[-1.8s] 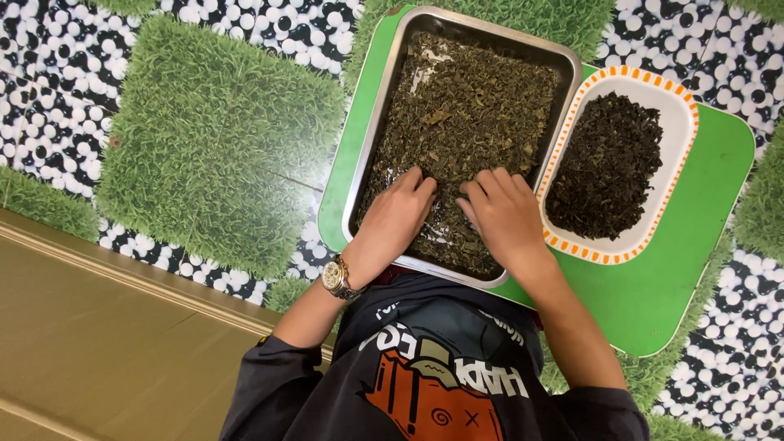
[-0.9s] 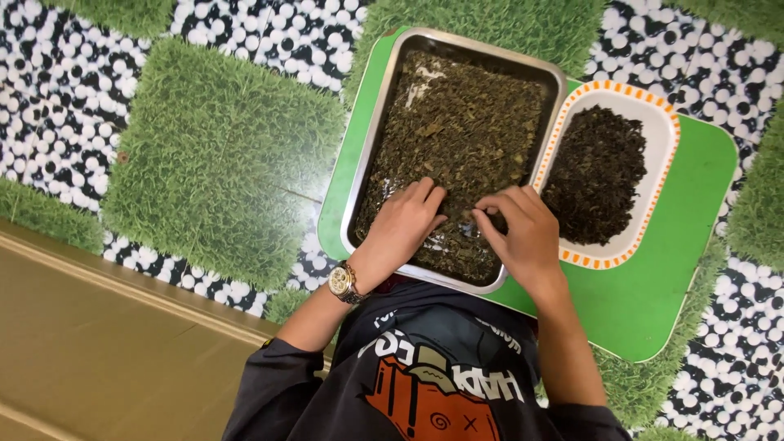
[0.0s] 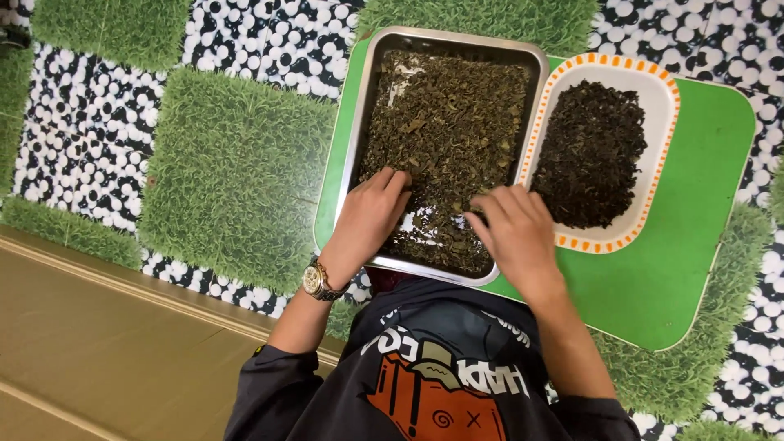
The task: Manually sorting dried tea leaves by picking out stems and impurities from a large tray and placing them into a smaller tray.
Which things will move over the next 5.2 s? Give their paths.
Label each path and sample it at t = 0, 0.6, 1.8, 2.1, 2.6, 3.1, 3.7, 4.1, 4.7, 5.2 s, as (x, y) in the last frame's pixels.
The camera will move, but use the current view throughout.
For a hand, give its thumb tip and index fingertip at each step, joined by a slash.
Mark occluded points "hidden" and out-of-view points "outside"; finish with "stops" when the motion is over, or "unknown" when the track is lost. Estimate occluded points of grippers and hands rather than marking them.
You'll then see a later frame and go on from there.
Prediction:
left hand: (405, 194)/(408, 186) (403, 211)/(400, 202) (416, 207)/(409, 198) (411, 206)/(412, 197) (410, 204)/(411, 200) (402, 206)/(404, 200) (373, 215)/(370, 216) (389, 218)/(392, 206) (384, 219)/(396, 200) (417, 217)/(426, 201)
right hand: (469, 215)/(475, 205) (434, 199)/(440, 191) (424, 205)/(427, 192) (427, 206)/(428, 191) (424, 203)/(427, 193) (449, 207)/(447, 202) (412, 212)/(415, 201) (418, 213)/(423, 203) (416, 206)/(414, 195) (431, 198)/(432, 201)

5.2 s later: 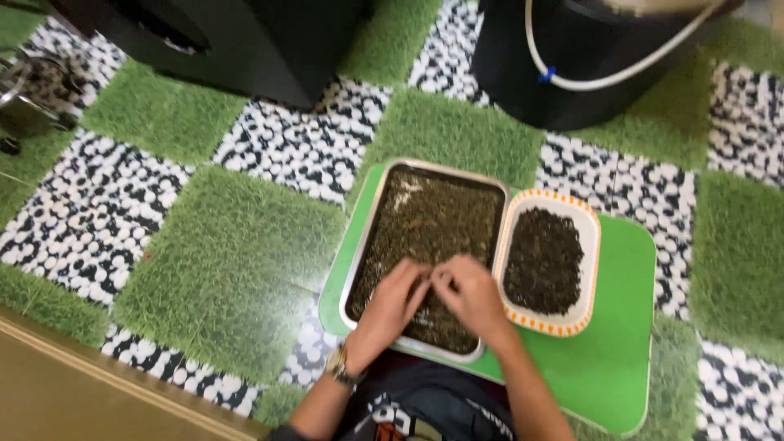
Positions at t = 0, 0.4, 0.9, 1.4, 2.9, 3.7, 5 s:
small dark tea stem: (431, 273) (488, 250) (500, 262) (429, 293) hidden hidden hidden
left hand: (428, 287)/(435, 275) (476, 250)/(490, 240) (499, 273)/(503, 268) (421, 297)/(418, 299) (558, 268)/(553, 271) (472, 274)/(471, 271) (435, 235)/(460, 223)
right hand: (434, 277)/(435, 280) (486, 257)/(486, 252) (501, 267)/(498, 264) (436, 297)/(435, 298) (588, 294)/(585, 288) (537, 289)/(542, 284) (497, 286)/(505, 274)

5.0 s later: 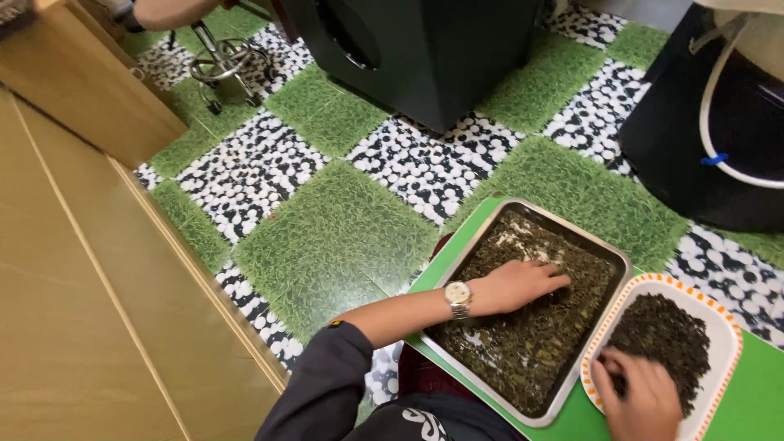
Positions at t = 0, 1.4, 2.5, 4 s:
left hand: (534, 284)/(566, 280) (504, 358)/(507, 346) (491, 365)/(498, 348) (552, 333)/(560, 324)
right hand: (591, 359)/(604, 350) (499, 284)/(504, 253) (498, 271)/(501, 266) (556, 329)/(557, 324)

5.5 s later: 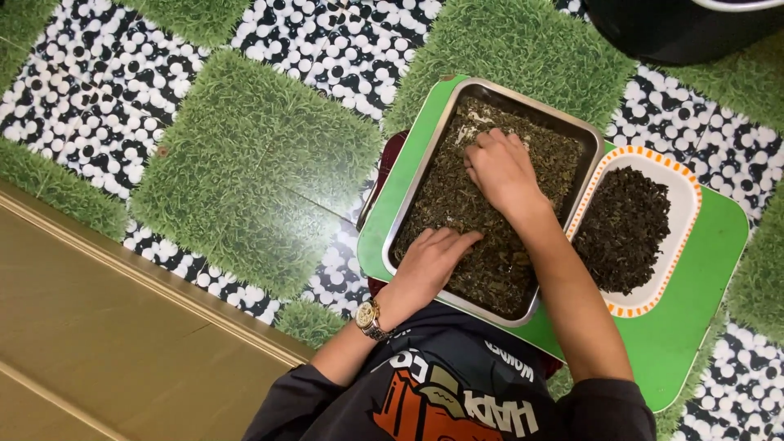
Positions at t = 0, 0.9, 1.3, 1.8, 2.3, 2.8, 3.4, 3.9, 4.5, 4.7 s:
left hand: (463, 248)/(480, 234) (477, 257)/(481, 243) (478, 259)/(480, 245) (480, 260)/(482, 248) (478, 254)/(481, 244) (492, 260)/(495, 244) (466, 392)/(445, 380) (396, 306)/(381, 307) (400, 300)/(389, 304) (410, 307)/(404, 308)
right hand: (471, 173)/(473, 165) (461, 172)/(458, 161) (476, 175)/(479, 164) (459, 190)/(464, 178) (496, 211)/(498, 208) (629, 263)/(635, 260) (558, 286)/(565, 275) (527, 280)/(530, 268) (515, 280)/(521, 270) (511, 278)/(513, 267)

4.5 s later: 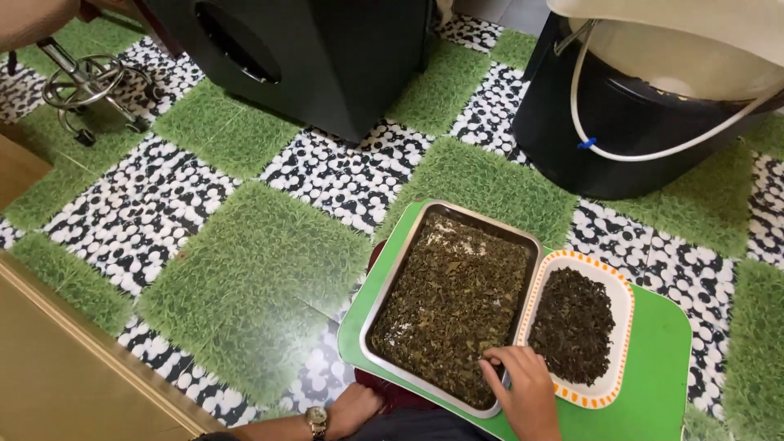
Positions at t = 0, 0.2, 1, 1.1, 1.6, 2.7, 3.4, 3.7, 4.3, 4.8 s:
small dried tea leaf piece: hidden hidden hidden hidden hidden hidden hidden hidden (452, 269) (457, 313)
left hand: (382, 408)/(371, 412) (390, 409)/(384, 411) (379, 424)/(388, 415) (376, 439)/(387, 432) (437, 304)/(436, 288) (441, 250)/(440, 247) (451, 267)/(449, 254) (450, 270)/(444, 264) (450, 267)/(452, 264) (451, 307)/(455, 298)
right hand: (480, 366)/(484, 357) (477, 365)/(479, 356) (460, 368)/(476, 327) (459, 362)/(473, 328) (463, 349)/(468, 333) (477, 358)/(482, 346) (478, 362)/(483, 348) (480, 359)/(488, 344) (482, 363)/(489, 347) (463, 317)/(469, 306)

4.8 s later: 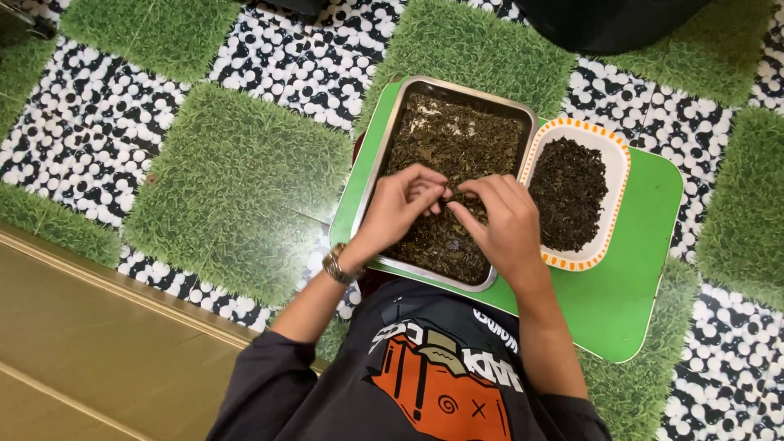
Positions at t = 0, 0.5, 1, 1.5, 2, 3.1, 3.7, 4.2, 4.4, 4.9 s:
small dried tea leaf piece: (447, 196) (444, 214) (443, 217) (437, 224) hidden hidden hidden hidden hidden hidden
left hand: (440, 191)/(444, 180) (441, 220)/(449, 206) (440, 223)/(443, 214) (438, 230)/(440, 225) (452, 234)/(445, 232) (426, 222)/(427, 184) (432, 212)/(429, 185) (436, 209)/(437, 191) (442, 213)/(442, 193) (442, 208)/(442, 191)
right hand: (453, 200)/(459, 187) (445, 216)/(445, 210) (447, 217)/(445, 214) (442, 226)/(443, 223) (509, 220)/(511, 216) (438, 226)/(446, 200) (448, 215)/(453, 196) (453, 214)/(456, 201) (454, 213)/(455, 200) (456, 206)/(455, 200)

